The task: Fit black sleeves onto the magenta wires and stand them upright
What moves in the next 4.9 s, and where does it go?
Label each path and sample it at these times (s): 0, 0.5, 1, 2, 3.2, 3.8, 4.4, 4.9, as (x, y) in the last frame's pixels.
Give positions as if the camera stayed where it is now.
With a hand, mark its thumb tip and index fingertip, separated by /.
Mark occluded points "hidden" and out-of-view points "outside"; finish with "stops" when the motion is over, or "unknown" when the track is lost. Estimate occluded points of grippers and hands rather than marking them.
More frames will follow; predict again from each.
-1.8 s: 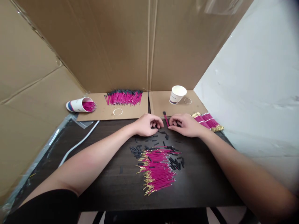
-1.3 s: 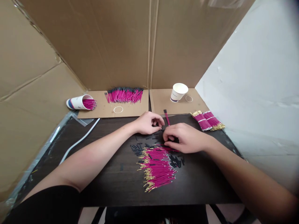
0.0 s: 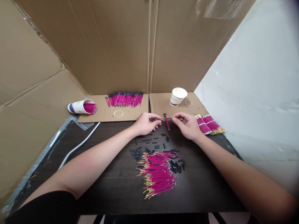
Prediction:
left hand: (161, 122)/(163, 121) (160, 121)/(162, 121) (161, 122)/(162, 122) (162, 122)/(163, 123) (162, 123)/(162, 123) (164, 135)/(163, 133) (165, 136)/(165, 136) (164, 135)/(164, 137)
right hand: (171, 119)/(171, 120) (171, 121)/(171, 123) (171, 121)/(170, 124) (168, 121)/(168, 126) (170, 121)/(171, 124) (173, 119)/(173, 122) stops

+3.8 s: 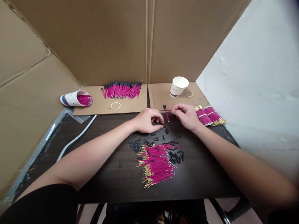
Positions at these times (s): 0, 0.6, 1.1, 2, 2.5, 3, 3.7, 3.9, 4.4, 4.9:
left hand: (163, 127)/(162, 125) (165, 128)/(164, 128) (163, 127)/(163, 129) (161, 112)/(160, 114) stops

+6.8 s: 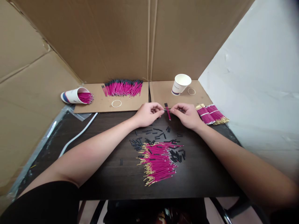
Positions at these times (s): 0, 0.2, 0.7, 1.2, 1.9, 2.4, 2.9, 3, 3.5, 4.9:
small black sleeve: (164, 110) (164, 110) (164, 110) (164, 110) (164, 109) (170, 103) (167, 105) (168, 105) (167, 105) (165, 105)
left hand: (165, 113)/(163, 113) (164, 113)/(163, 113) (164, 113)/(163, 113) (164, 113)/(163, 113) (160, 114)/(162, 112) (163, 126)/(162, 124) (164, 125)/(162, 124) (163, 125)/(162, 124) (163, 125)/(162, 124) (164, 113)/(162, 112)

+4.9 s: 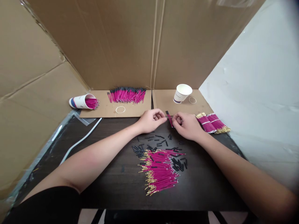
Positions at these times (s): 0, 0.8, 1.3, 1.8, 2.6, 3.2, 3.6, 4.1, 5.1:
small black sleeve: (166, 117) (164, 115) (164, 114) (165, 116) (165, 117) (166, 117) (173, 106) (173, 108) (170, 113)
left hand: (167, 120)/(165, 119) (164, 115)/(163, 117) (164, 114)/(164, 117) (165, 117)/(165, 120) (166, 117)/(165, 121) (165, 118)/(166, 120) (169, 122)/(167, 122) (170, 127)/(169, 129) (166, 130)/(163, 131)
right hand: (174, 121)/(175, 123) (175, 124)/(174, 126) (174, 124)/(173, 126) (173, 125)/(173, 127) (172, 125)/(173, 127) (171, 124)/(173, 126) (172, 114)/(175, 118) (171, 115)/(172, 120) (173, 119)/(174, 121)

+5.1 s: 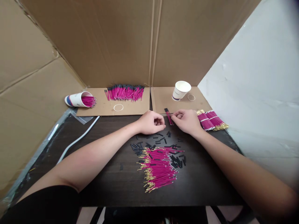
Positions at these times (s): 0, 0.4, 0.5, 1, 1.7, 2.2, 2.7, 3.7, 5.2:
magenta wire with gold terminal: hidden hidden hidden hidden hidden (160, 149) (168, 128) (172, 118) (173, 115)
left hand: (165, 127)/(162, 129) (164, 127)/(163, 128) (164, 127)/(163, 128) (165, 126)/(163, 127) (165, 121)/(163, 120) (165, 122)/(164, 121) (165, 122)/(164, 121) (165, 121)/(164, 121) (164, 118)/(163, 117)
right hand: (172, 116)/(173, 119) (169, 117)/(172, 120) (169, 118)/(173, 120) (170, 117)/(171, 120) (170, 140)/(176, 140) (165, 150)/(165, 153) (169, 131)/(174, 134) (174, 120)/(173, 122) (174, 116)/(173, 118)

